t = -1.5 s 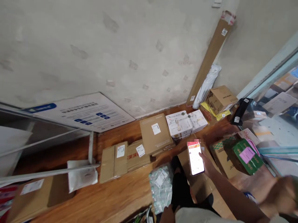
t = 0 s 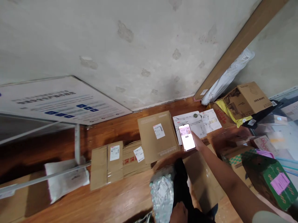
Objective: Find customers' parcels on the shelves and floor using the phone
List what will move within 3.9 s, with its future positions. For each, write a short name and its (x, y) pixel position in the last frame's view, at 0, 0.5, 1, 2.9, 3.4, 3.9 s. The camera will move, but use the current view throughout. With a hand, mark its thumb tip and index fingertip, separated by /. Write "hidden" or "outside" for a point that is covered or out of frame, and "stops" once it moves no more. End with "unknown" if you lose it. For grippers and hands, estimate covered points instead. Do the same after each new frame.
smartphone: hidden (193, 143) (208, 153) hidden (195, 159) (184, 134)
white birch-print carton: (191, 125) (191, 125) (188, 128) hidden hidden (199, 174)
left hand: (182, 210)/(186, 210) (193, 160)/(191, 161) (194, 136)/(192, 132) unknown

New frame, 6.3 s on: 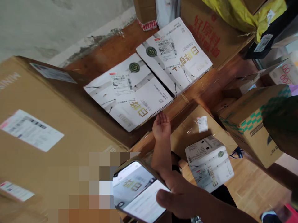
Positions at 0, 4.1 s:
smartphone: (139, 191) (128, 126)
white birch-print carton: (128, 92) (196, 151)
left hand: (157, 118)/(156, 116) (159, 147)/(168, 139)
right hand: (154, 201)/(137, 183) (133, 112)/(126, 120)

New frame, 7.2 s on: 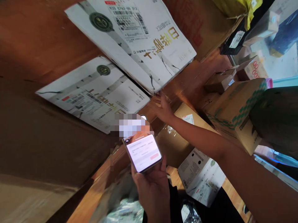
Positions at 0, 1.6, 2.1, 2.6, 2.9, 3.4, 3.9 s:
smartphone: (141, 146) (145, 141) (137, 144) (131, 150) (132, 151) (164, 136) (150, 84)
white birch-print carton: (136, 41) hidden (130, 44) (79, 63) (40, 94) stops
left hand: (135, 169)/(131, 156) (139, 164)/(138, 150) (125, 172)/(129, 153) (112, 186)/(121, 164) (114, 183)/(121, 161) (149, 158)/(152, 146) (172, 147)/(176, 148)

